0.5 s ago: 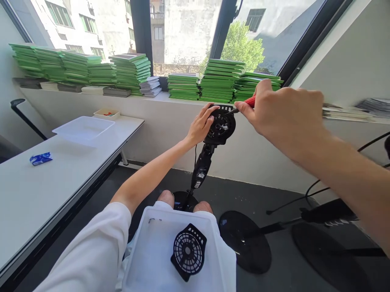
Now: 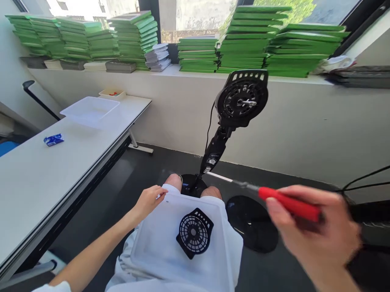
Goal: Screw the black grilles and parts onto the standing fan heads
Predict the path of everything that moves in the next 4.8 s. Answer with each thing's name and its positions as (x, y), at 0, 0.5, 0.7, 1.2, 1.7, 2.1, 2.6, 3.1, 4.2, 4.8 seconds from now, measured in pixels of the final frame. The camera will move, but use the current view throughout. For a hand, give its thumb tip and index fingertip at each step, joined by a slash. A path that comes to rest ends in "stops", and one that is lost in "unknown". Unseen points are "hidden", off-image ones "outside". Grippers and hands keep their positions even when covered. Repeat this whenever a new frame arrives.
red-handled screwdriver: (274, 196) (202, 262) (200, 265) (221, 244) (251, 213) (245, 190) (237, 170) (282, 126) (270, 106) (264, 105)
small metal screw: hidden hidden hidden hidden (211, 196) (221, 178) (221, 162) (255, 119) hidden hidden
left hand: (165, 194)/(169, 194) (164, 211)/(171, 204) (167, 208)/(176, 203) (178, 210)/(186, 211) (210, 194)/(206, 177) (223, 170)/(214, 153) (222, 153)/(214, 144) (223, 125)/(215, 114) (244, 112)/(239, 88) (238, 105)/(230, 94)
right hand: (267, 193)/(277, 186) (202, 263)/(200, 259) (201, 275)/(200, 263) unknown

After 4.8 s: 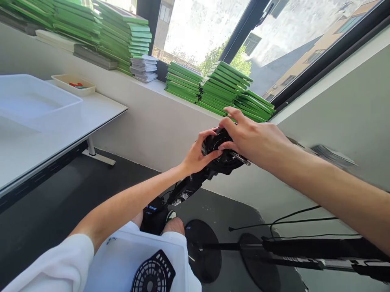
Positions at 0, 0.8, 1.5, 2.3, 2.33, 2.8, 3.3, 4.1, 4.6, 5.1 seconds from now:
red-handled screwdriver: (243, 157) (242, 136) (247, 125) (255, 127) (255, 128) (251, 131) (253, 128) (270, 163) (266, 160) (270, 160)
left hand: (222, 150)/(215, 135) (222, 149)/(220, 147) stops
right hand: (222, 141)/(220, 127) (229, 135)/(224, 126) (262, 77)/(225, 101) (308, 77)/(242, 113) (312, 77)/(248, 115) (292, 92)/(238, 122) (282, 92)/(250, 124) (270, 166)/(268, 162) (267, 164)/(270, 160) (269, 163)/(271, 161)

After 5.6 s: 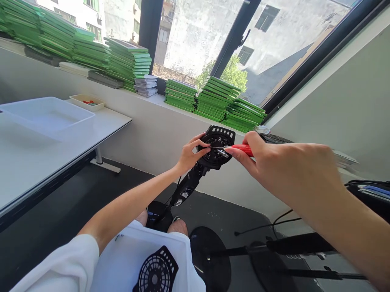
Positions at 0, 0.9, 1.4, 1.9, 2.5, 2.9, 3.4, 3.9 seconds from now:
red-handled screwdriver: (239, 149) (232, 153) (234, 155) (233, 147) stops
right hand: (231, 151)/(251, 152) (224, 156)/(237, 150) (224, 153)/(238, 150) (230, 148)/(242, 146) (228, 151)/(237, 144) (230, 148)/(239, 140) (227, 145)/(241, 143) (227, 147)/(242, 147)

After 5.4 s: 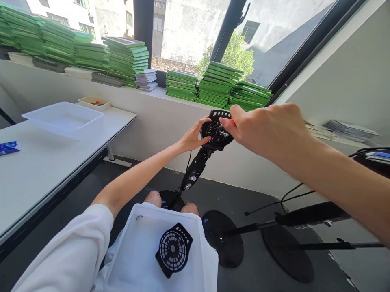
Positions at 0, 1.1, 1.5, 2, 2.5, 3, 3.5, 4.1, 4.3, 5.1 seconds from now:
red-handled screwdriver: (230, 123) (234, 124) (229, 128) (234, 123) (229, 126) (228, 131) (230, 134) (226, 138) (231, 139) (234, 140)
left hand: (211, 136)/(213, 119) (210, 131)/(213, 128) (209, 131)/(213, 128) (209, 131)/(213, 125) (209, 129)/(209, 113) (208, 128)/(209, 115) (208, 132)/(210, 119) (206, 136)/(208, 122) (207, 135)/(208, 122) (209, 135)/(209, 122)
right hand: (228, 119)/(239, 120) (227, 120)/(238, 120) (223, 132)/(229, 123) (227, 125)/(236, 120) (224, 127)/(231, 122) (227, 135)/(225, 125) (231, 142)/(229, 135) (232, 144)/(224, 136) (228, 136)/(235, 136) (238, 146)/(232, 136)

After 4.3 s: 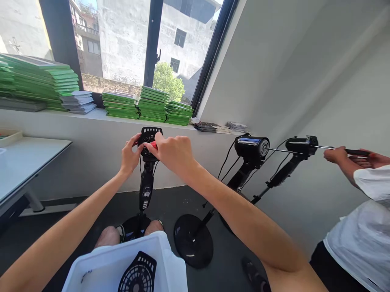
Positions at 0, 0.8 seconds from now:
right hand: (148, 144)/(157, 142) (159, 150)/(154, 143)

